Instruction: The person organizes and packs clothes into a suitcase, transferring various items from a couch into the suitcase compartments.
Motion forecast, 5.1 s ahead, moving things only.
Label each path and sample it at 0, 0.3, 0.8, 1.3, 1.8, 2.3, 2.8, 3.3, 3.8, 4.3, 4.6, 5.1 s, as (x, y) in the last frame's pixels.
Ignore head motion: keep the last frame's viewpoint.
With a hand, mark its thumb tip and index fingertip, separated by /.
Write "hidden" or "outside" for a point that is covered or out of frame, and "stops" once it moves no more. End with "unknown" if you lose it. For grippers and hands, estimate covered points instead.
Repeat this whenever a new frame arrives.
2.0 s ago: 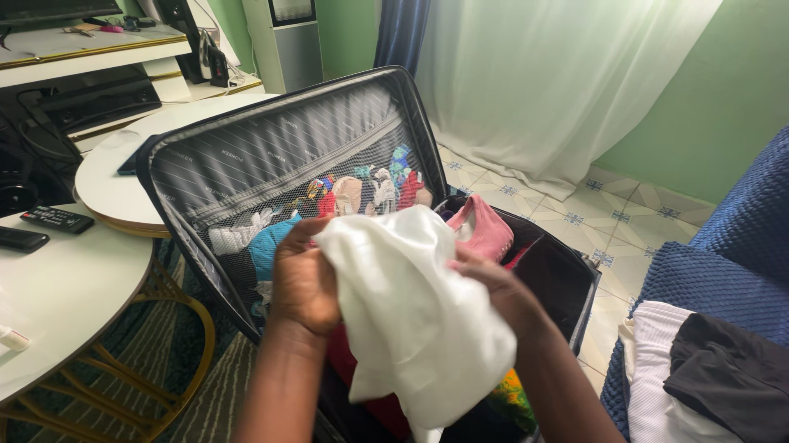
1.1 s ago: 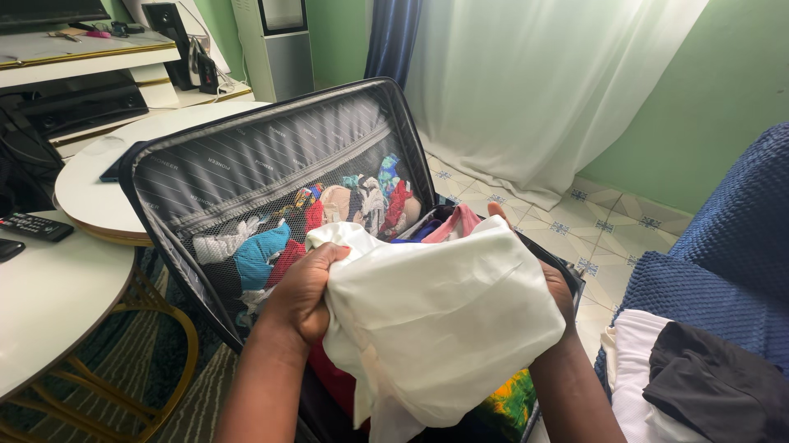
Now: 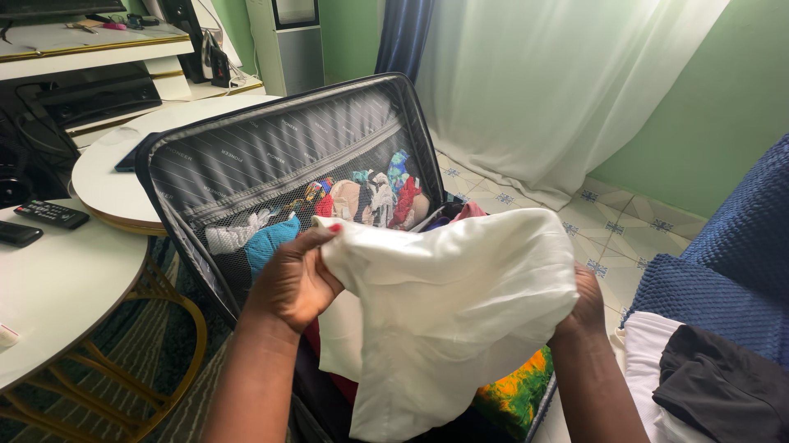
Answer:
white skirt with zipper: (438, 308) (417, 336) (427, 284) (493, 293) (396, 306) (360, 311) (394, 309) (384, 292) (369, 318) (388, 326) (423, 307) (421, 303)
left hand: (338, 234)/(350, 216) (362, 241)/(373, 214) (520, 358)/(534, 305) (456, 302)/(431, 261) (350, 220)/(346, 227) (307, 218)/(329, 229) (340, 247)/(338, 248) (344, 215)/(377, 219) (299, 230)/(309, 222) (323, 246)/(298, 221) (303, 269)/(313, 253) (326, 241)/(352, 247)
right hand: (554, 246)/(530, 230) (481, 292)/(467, 269) (498, 267)/(466, 255) (510, 248)/(483, 228) (476, 292)/(464, 282) (404, 356)/(401, 355) (458, 267)/(465, 265) (404, 357)/(387, 326) (438, 320)/(449, 267) (480, 277)/(467, 263) (576, 241)/(554, 232) (566, 248)/(546, 238)

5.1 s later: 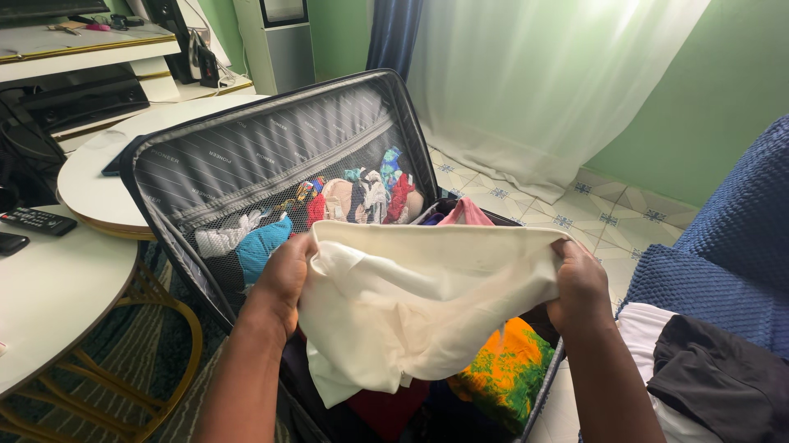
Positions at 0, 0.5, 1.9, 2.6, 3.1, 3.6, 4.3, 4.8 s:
white skirt with zipper: (419, 302) (430, 308) (394, 316) (399, 309) (389, 307) (383, 323) stops
left hand: (323, 241)/(349, 247) (328, 270)/(328, 239) (298, 242)/(310, 247) (264, 247)/(275, 224) (287, 250)/(297, 245) (301, 250)/(298, 266) (314, 246)/(313, 254) (329, 255)/(332, 262)
right hand: (563, 243)/(543, 233) (575, 234)/(552, 225) (551, 241)/(543, 224) (554, 240)/(539, 226) (522, 237)/(494, 225) (476, 253)/(474, 238) (393, 363)/(394, 342) (374, 367)/(393, 363)

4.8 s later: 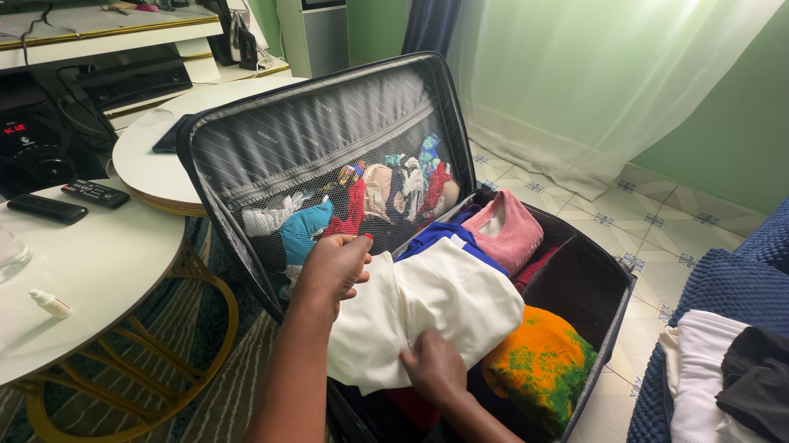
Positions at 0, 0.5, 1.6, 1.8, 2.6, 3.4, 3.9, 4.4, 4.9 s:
white skirt with zipper: (417, 310) (419, 310) (430, 332) (430, 334) (460, 331) (456, 338) (437, 343) (437, 339) (427, 345)
left hand: (368, 240)/(369, 248) (375, 240)/(377, 248) (438, 281)/(424, 281) (439, 279)/(434, 283) (462, 321)/(434, 315) (479, 306)/(454, 298) (450, 268)/(430, 259) (445, 273)/(448, 267) (435, 238)/(450, 234)
right hand: (402, 354)/(421, 352) (412, 362)/(406, 346) (447, 273)/(449, 269) (444, 271)/(451, 273) (504, 235)/(503, 238) (488, 244)/(493, 249) (468, 255)/(468, 252) (470, 264)/(468, 264) (465, 280)/(449, 241)

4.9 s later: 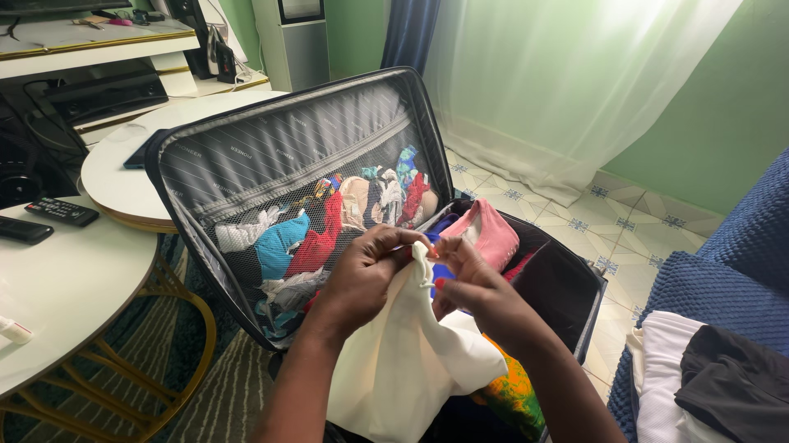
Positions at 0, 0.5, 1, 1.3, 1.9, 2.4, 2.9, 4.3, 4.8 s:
white skirt with zipper: (404, 357) (407, 357) (412, 345) (422, 347) (422, 353) (411, 356) (405, 363) (424, 366) (423, 373)
left hand: (410, 249)/(425, 244) (407, 243)/(437, 232) (394, 234)/(411, 236) (416, 262)/(429, 263) (436, 263)/(445, 253) (412, 255)/(413, 277) (397, 262)/(402, 280) (448, 289)/(417, 294) (443, 301)/(431, 305)
right hand: (441, 289)/(425, 251) (422, 288)/(419, 277) (462, 254)/(461, 254) (476, 243)/(468, 246) (461, 258)/(459, 258) (439, 277)/(434, 262) (411, 300)/(416, 288) (439, 272)/(445, 265) (449, 261)/(464, 262)

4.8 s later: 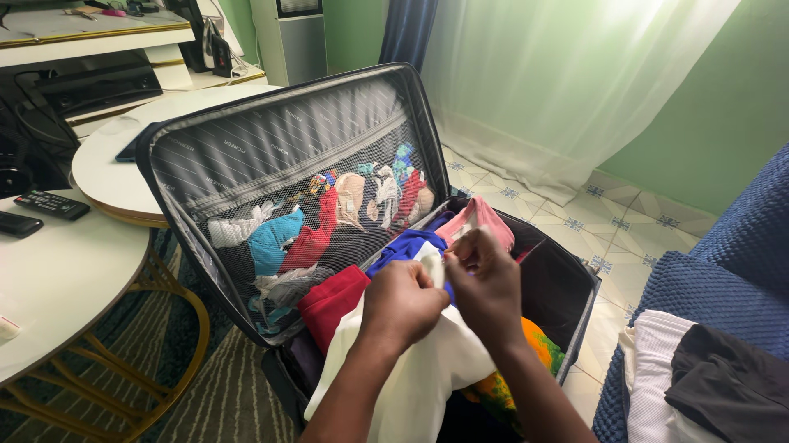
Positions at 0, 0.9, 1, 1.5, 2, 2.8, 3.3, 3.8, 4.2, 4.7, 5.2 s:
white skirt with zipper: (419, 367) (416, 356) (416, 353) (419, 341) (404, 336) (403, 315) (420, 306) (407, 312) (410, 308) (400, 321) (408, 324)
left hand: (440, 296)/(428, 299) (430, 261)/(433, 268) (427, 256)/(433, 260) (383, 282)/(373, 274) (314, 247)/(305, 247) (304, 217)/(297, 207) (298, 210)/(314, 213) (277, 218)/(289, 204) (290, 226)/(292, 208) (297, 209)/(291, 204) (282, 219)/(286, 213)
right hand: (446, 256)/(462, 258) (450, 259)/(448, 243) (444, 268)/(432, 247) (518, 247)/(522, 240) (519, 282)/(517, 260) (543, 251)/(547, 246) (578, 235)/(560, 228) (555, 257)/(543, 241) (567, 244)/(556, 235) (557, 251)/(541, 251) (577, 257)/(555, 237)

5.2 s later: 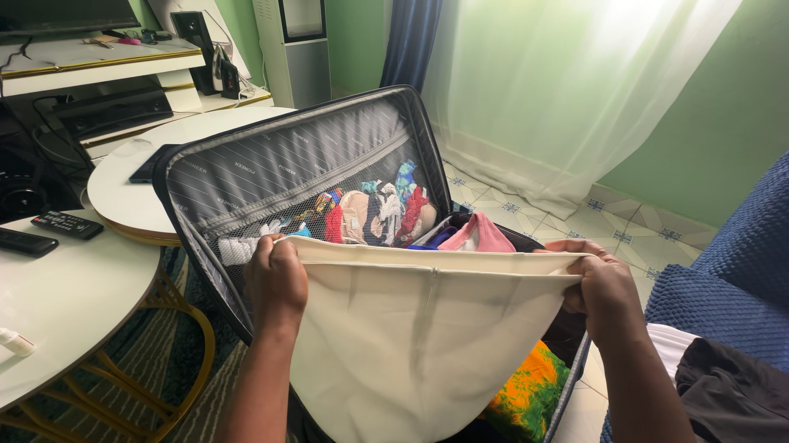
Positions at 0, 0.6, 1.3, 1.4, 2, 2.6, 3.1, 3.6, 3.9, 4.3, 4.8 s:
white skirt with zipper: (409, 345) (407, 344) (423, 345) (428, 342) (433, 364) (416, 347) (410, 337) (436, 332) (492, 311) (514, 323) (488, 321)
left hand: (282, 243)/(286, 236) (310, 267)/(315, 232) (319, 266)/(336, 281) (328, 263)/(343, 274) (424, 266)/(444, 272) (384, 250)/(396, 242) (401, 241)/(418, 233) (394, 223)/(406, 211) (426, 237)/(443, 232) (410, 239)/(423, 232) (399, 227)/(398, 209)
right hand: (575, 272)/(553, 252) (542, 258)/(549, 238) (559, 258)/(544, 266) (558, 255)/(538, 262) (437, 277)/(443, 279) (425, 316)/(401, 290) (464, 281)/(473, 265) (488, 284)/(482, 252) (557, 223)/(570, 210) (556, 229)/(558, 213) (535, 267)/(526, 253)

